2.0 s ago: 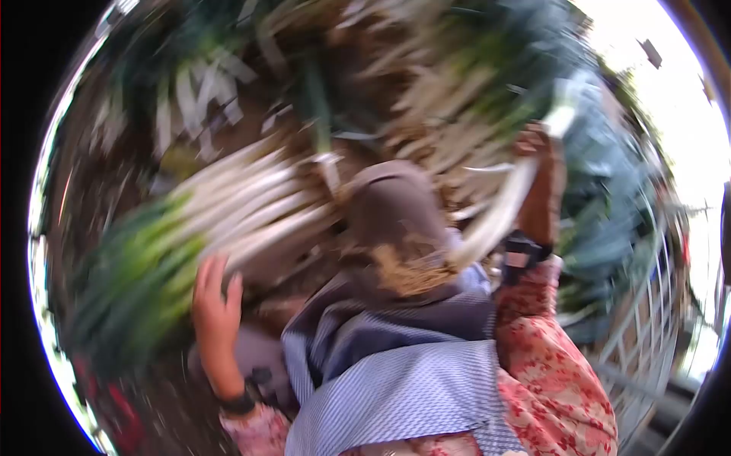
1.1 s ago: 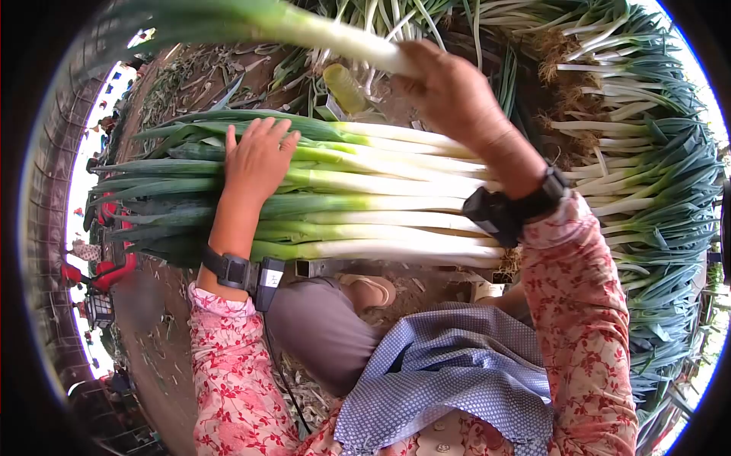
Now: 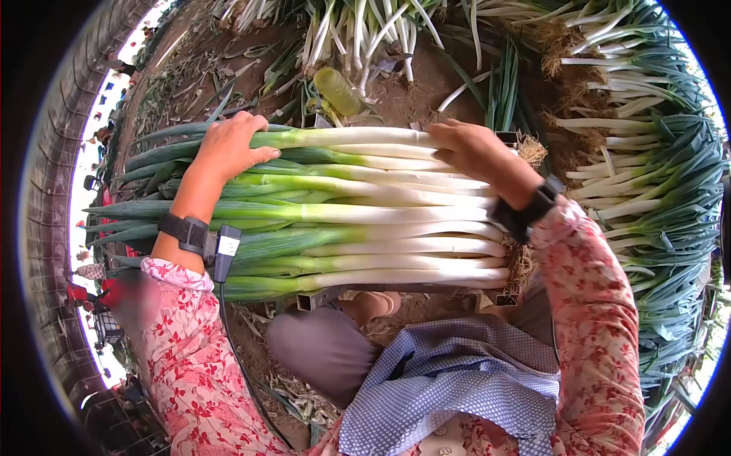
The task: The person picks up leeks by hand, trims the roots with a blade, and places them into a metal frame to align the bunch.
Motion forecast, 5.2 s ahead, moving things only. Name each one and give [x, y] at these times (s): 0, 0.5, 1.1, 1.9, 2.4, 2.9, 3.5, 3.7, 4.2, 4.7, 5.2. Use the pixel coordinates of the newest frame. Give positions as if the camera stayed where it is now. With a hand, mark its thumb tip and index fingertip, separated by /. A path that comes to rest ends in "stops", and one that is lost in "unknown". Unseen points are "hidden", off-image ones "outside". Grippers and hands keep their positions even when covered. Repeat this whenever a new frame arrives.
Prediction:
thick leek with pale green neck: [320, 137] [325, 137] [307, 125] [335, 156] [329, 158] [343, 163] [339, 159] stops
leek with branching leaves: hidden hidden hidden hidden hidden hidden hidden hidden hidden [601, 317] [623, 296]
left hand: [271, 155]/[261, 126] [269, 155]/[266, 124] [242, 159]/[238, 136] [282, 173]/[259, 149] [288, 162]/[262, 162] [290, 160]/[262, 155] [276, 170]/[258, 155] [271, 169]/[261, 154] [260, 154]/[255, 145] [248, 147]/[245, 141] [243, 142]/[240, 136]
right hand: [433, 154]/[427, 135] [456, 158]/[442, 134] [462, 149]/[457, 130] [449, 172]/[452, 170] [450, 174]/[452, 171] [454, 193]/[456, 168] [455, 194]/[454, 170] [458, 202]/[456, 187] [619, 266]/[605, 265] [582, 327]/[584, 329] [604, 299]/[606, 304]

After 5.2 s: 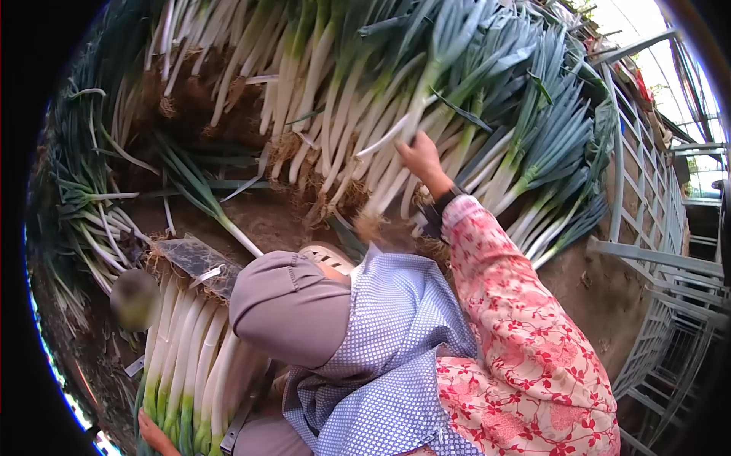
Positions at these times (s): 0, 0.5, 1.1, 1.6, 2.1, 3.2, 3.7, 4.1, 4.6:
long leek with bushy roots: hidden [437, 148] [415, 110] [90, 154] [112, 387] [140, 366] [140, 372] [142, 361] [140, 378]
left hand: [140, 411]/[139, 408] [140, 412]/[138, 410] [143, 413]/[140, 410] [133, 403]/[129, 402] [140, 396]/[142, 395] [136, 408]/[143, 416] stops
right hand: [400, 143]/[414, 140] [416, 153]/[429, 151] [432, 82]/[418, 84] unknown

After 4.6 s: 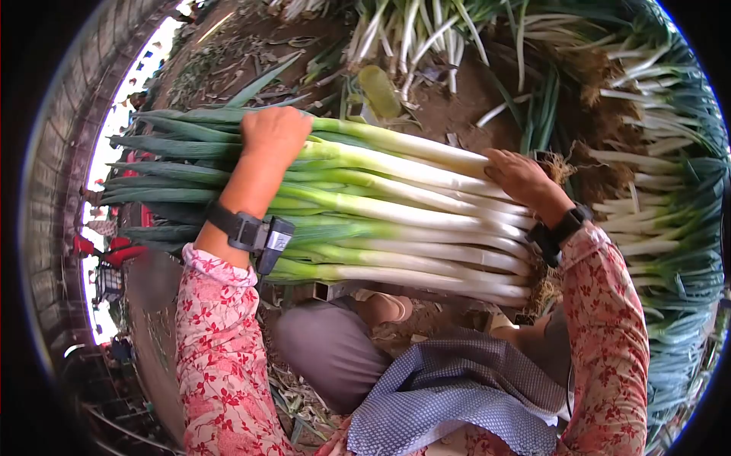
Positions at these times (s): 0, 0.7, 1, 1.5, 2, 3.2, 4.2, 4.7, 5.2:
long leek with bushy roots: [365, 132] [367, 140] [361, 139] [369, 148] [364, 142] [360, 128] [381, 140] [391, 141] [392, 139]
left hand: [308, 118]/[293, 127] [265, 111]/[253, 118] [247, 124]/[237, 129] [221, 141]/[217, 145] [253, 120]/[256, 124] [223, 81]/[209, 79] [339, 158]/[332, 144] stops
right hand: [489, 168]/[487, 158] [485, 167]/[490, 164] [485, 167]/[490, 164] [484, 165]/[487, 160] [483, 164]/[485, 158] [484, 165]/[489, 165] [483, 208]/[484, 183] [518, 182]/[512, 170] [518, 172]/[517, 166]

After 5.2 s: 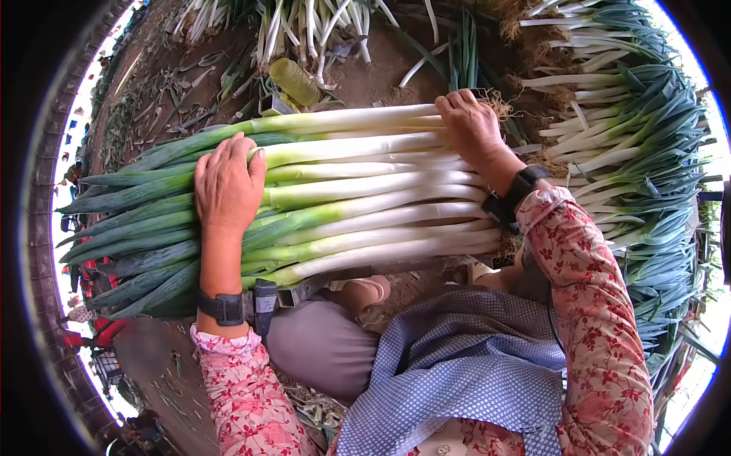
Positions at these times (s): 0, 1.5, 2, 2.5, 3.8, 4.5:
long leek with bushy roots: [308, 122] [345, 124] stops
straight leek with blue-green leaves: hidden [619, 247] [632, 279] [598, 337] stops
pair of slender leeks: hidden hidden hidden [602, 257] [598, 221] [673, 347]
left hand: [258, 153]/[247, 143] [249, 151]/[240, 142] [245, 150]/[235, 139] [243, 149]/[234, 139] [244, 150]/[234, 140] [253, 140]/[244, 129]
right hand: [448, 116]/[446, 110] [594, 242]/[589, 248] [615, 281]/[620, 289] [605, 244]/[598, 249] [598, 212]/[593, 214] [705, 334]/[697, 324]

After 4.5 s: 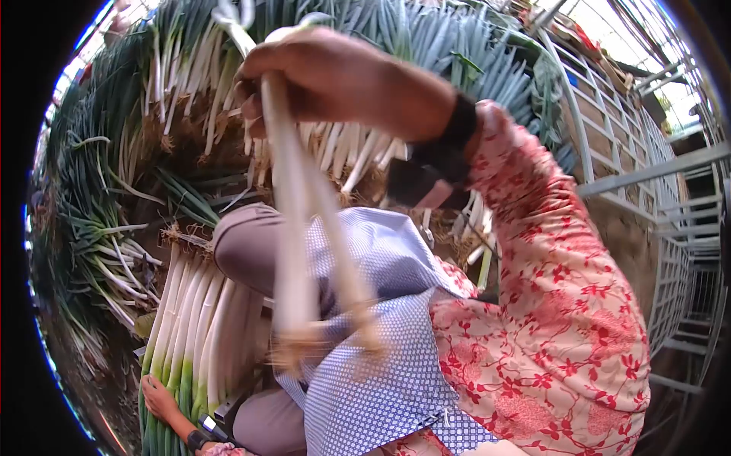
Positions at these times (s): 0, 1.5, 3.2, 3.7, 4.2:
pair of slender leeks: [278, 120] [510, 210] [510, 188] [508, 180] [508, 179]
leek with bent leaf and trimmed root: hidden [542, 212] [542, 212] [542, 212] [538, 232]
right hand: [247, 62]/[246, 80] [489, 243]/[506, 236] [493, 198]/[491, 202] [499, 183]/[495, 190] [519, 262]/[522, 272]

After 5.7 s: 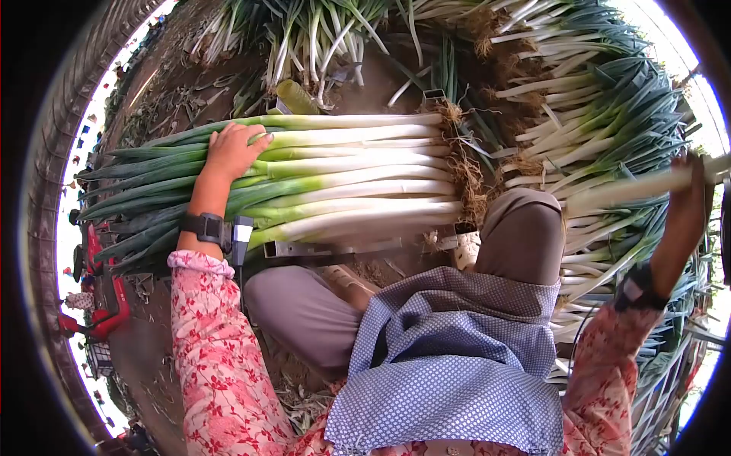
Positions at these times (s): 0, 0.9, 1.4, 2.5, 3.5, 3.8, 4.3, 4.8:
leek with bent leaf and trimmed root: [674, 179] [289, 105] [289, 107] [299, 105] [299, 111] [300, 114] [311, 110] [299, 114]
left hand: [263, 138]/[255, 131] [256, 127]/[237, 114] [250, 122]/[242, 98] [255, 125]/[245, 111] [270, 123]/[253, 120] [272, 126]/[253, 120] [284, 121]/[258, 126] [285, 121]/[260, 123]
right hand: [694, 162]/[690, 147] [321, 113]/[315, 106] [327, 121]/[321, 109] [432, 114]/[427, 110] [428, 114]/[424, 111] [429, 119]/[424, 119] [435, 105]/[433, 106] [431, 117]/[430, 112]

